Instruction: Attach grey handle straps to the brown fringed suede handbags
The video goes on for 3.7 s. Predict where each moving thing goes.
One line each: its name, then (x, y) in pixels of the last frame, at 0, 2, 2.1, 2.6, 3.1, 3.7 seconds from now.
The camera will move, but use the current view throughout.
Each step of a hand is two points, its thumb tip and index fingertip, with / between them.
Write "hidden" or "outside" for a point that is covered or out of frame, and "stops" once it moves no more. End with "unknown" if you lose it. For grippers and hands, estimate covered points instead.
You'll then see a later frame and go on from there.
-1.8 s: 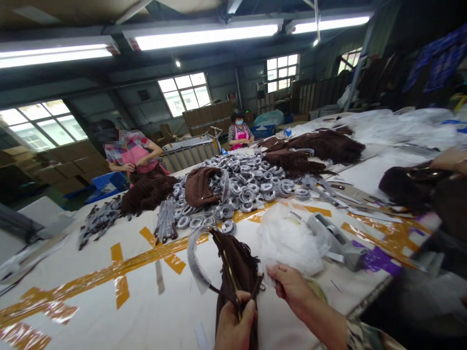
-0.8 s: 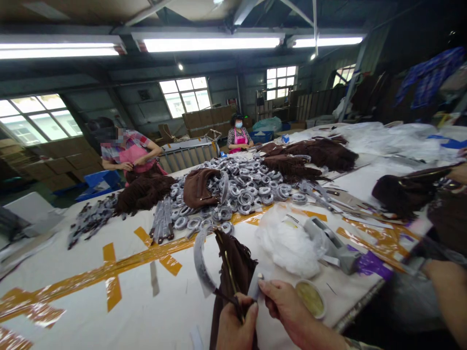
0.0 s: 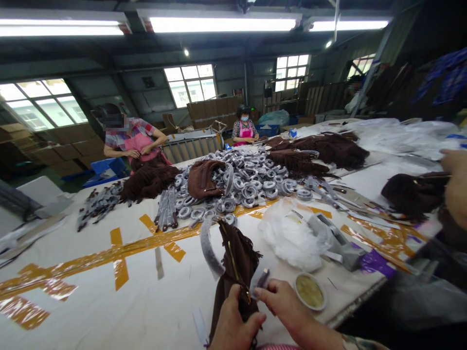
brown fringed suede handbag with grey handle: (235, 269) (242, 253) (242, 260) (236, 265) (237, 264) (239, 269)
small translucent plastic strip: (259, 281) hidden (266, 280) (263, 280) (259, 282) (259, 301)
left hand: (257, 314)/(250, 295) (273, 258)/(266, 261) (260, 281)/(258, 290) (254, 288)/(255, 293) (253, 283)/(253, 291) (258, 310)/(261, 304)
right hand: (255, 289)/(263, 301) (264, 276)/(262, 276) (254, 284)/(255, 296) (253, 281)/(258, 294) (270, 291)/(259, 292) (265, 299)/(264, 302)

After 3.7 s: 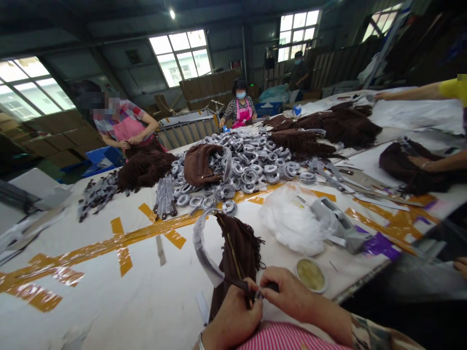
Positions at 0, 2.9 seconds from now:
left hand: (258, 303)/(261, 296) (250, 293)/(254, 303)
right hand: (265, 291)/(264, 294) (262, 304)/(259, 303)

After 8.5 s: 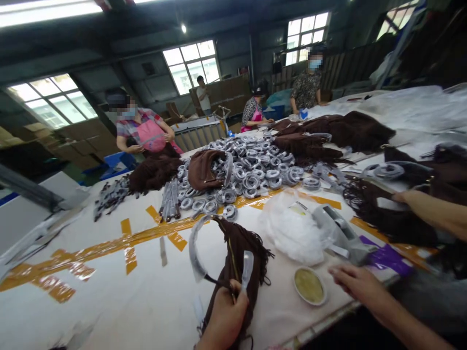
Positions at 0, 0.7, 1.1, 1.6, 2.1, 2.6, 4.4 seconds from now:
brown fringed suede handbag with grey handle: (237, 267) (237, 272) (243, 267) (242, 270) (240, 274) (245, 285) (254, 272)
small translucent plastic strip: (247, 268) (257, 277) (262, 279) (256, 279) (249, 278) (259, 315) hidden
left hand: (246, 288)/(245, 300) (252, 303)/(256, 310) (269, 305)/(264, 311) unknown

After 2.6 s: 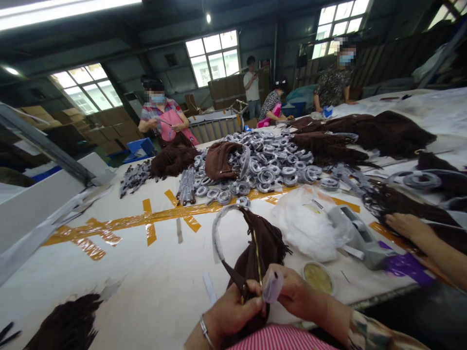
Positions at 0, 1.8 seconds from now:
brown fringed suede handbag with grey handle: (259, 261) (267, 252)
left hand: (264, 301)/(265, 306) (272, 279)/(263, 286)
right hand: (269, 293)/(267, 305) (270, 296)/(271, 290)

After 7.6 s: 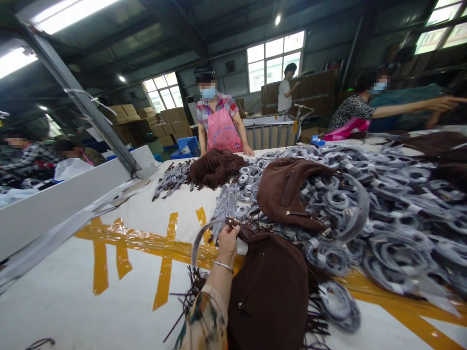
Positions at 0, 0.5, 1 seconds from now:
brown fringed suede handbag with grey handle: (269, 292) (271, 294) outside
left hand: (239, 225)/(234, 218) (242, 228)/(238, 221) outside/(234, 331)

